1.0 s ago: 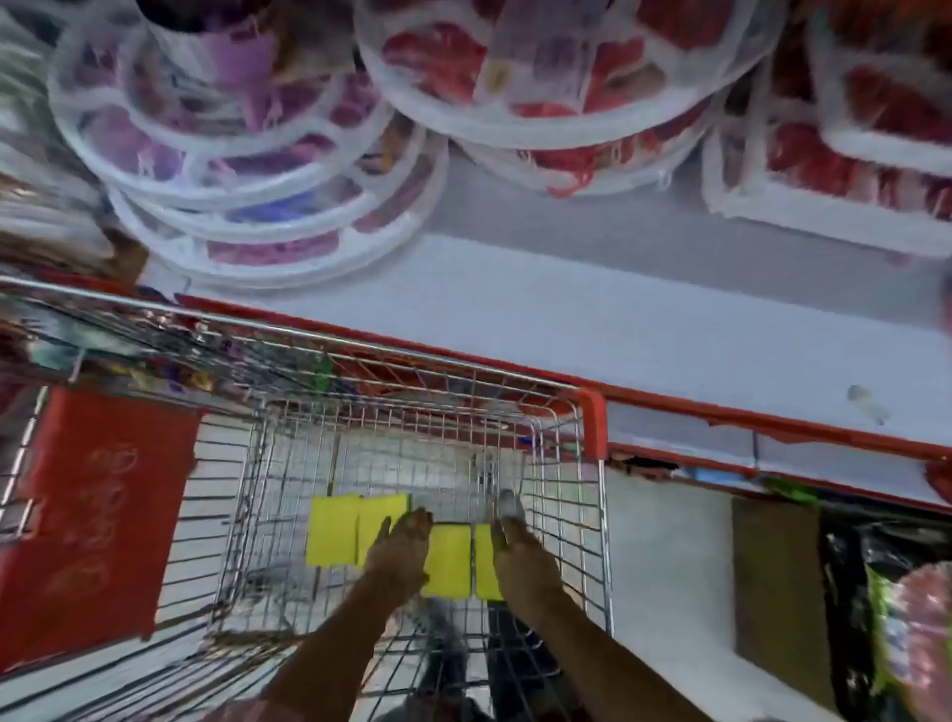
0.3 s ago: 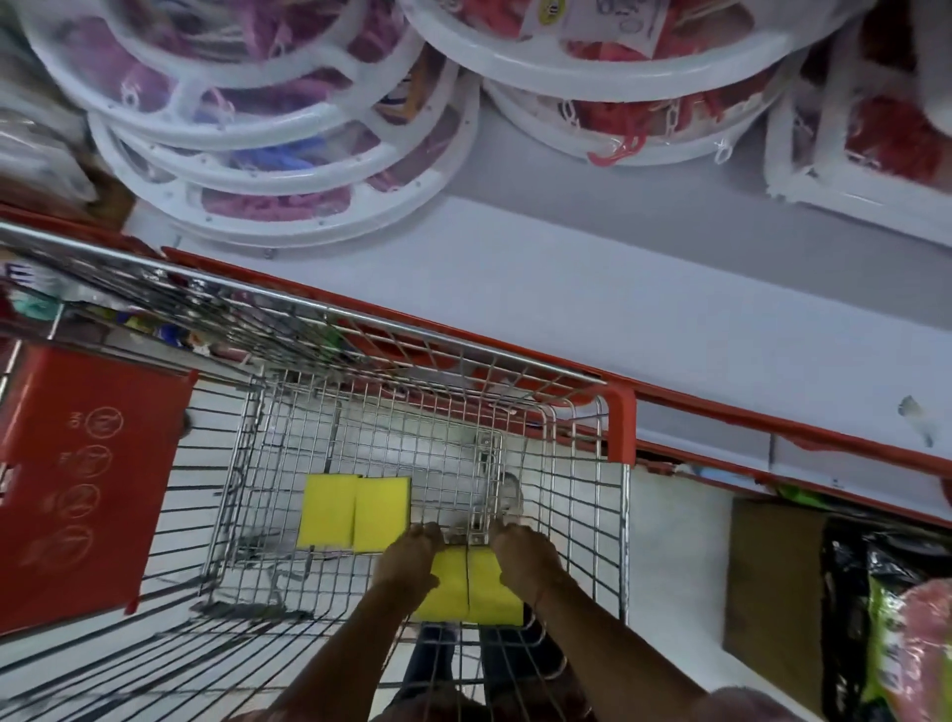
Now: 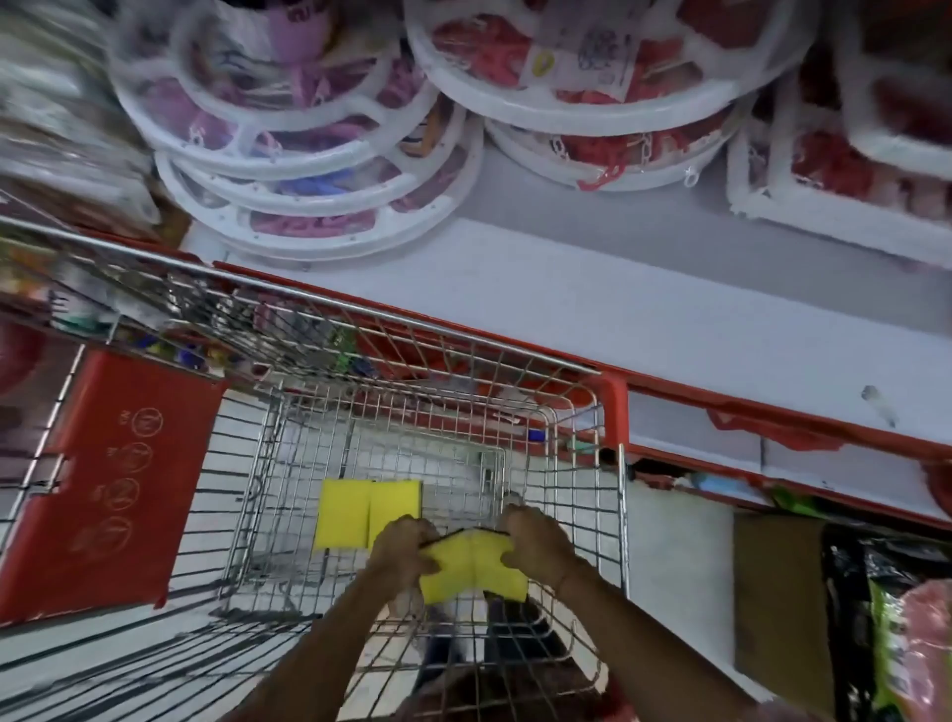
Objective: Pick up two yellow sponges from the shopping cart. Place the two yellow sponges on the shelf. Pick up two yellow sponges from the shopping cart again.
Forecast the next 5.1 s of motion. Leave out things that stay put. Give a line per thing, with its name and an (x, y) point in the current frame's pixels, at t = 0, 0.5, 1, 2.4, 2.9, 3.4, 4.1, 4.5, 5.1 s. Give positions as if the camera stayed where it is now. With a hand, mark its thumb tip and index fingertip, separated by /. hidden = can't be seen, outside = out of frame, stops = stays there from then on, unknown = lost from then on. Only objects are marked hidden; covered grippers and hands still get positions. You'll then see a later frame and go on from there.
pair of yellow sponges: (472, 566) (490, 429) (782, 11) outside outside stops
pair of yellow sponges: (367, 512) (367, 512) (367, 512) (367, 512) (367, 512) (369, 514) (392, 498) (495, 433) hidden
left hand: (444, 566)/(438, 540) (439, 403)/(433, 372) outside outside (470, 322)/(472, 309) (347, 499)/(332, 495) (357, 511)/(332, 502) (437, 431)/(422, 437) outside
right hand: (506, 555)/(503, 524) (549, 422)/(556, 388) outside outside (556, 364)/(547, 353) (429, 521)/(423, 512) (421, 511)/(444, 501) (548, 468)/(559, 456) outside

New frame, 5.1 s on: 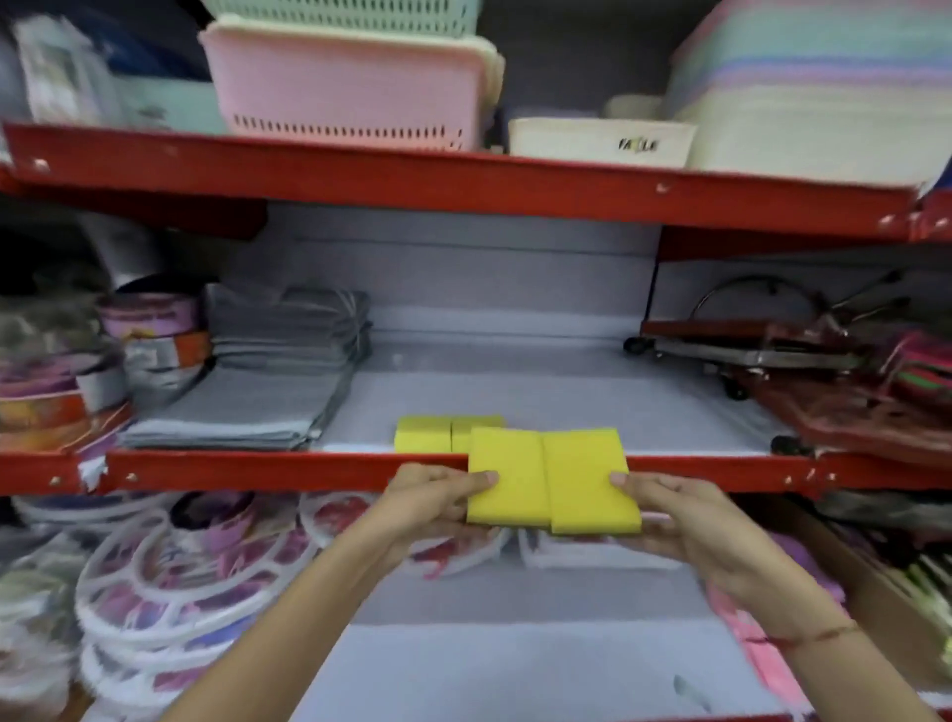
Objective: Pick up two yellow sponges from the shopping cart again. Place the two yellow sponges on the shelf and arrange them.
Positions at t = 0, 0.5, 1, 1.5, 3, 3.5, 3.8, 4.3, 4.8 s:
pair of yellow sponges: (547, 479) (584, 412) (574, 426) stops
left hand: (495, 481)/(485, 494) (550, 406)/(522, 414) (463, 407)/(455, 400) (439, 435)/(433, 411) (482, 446)/(474, 425) (506, 427)/(500, 397) (527, 445)/(519, 422) stops
right hand: (612, 483)/(601, 490) (617, 414)/(626, 421) (541, 388)/(538, 377) (469, 440)/(472, 421) (529, 445)/(526, 427) (588, 409)/(587, 406) (605, 436)/(604, 432) (590, 443)/(591, 439) (585, 443)/(584, 439)

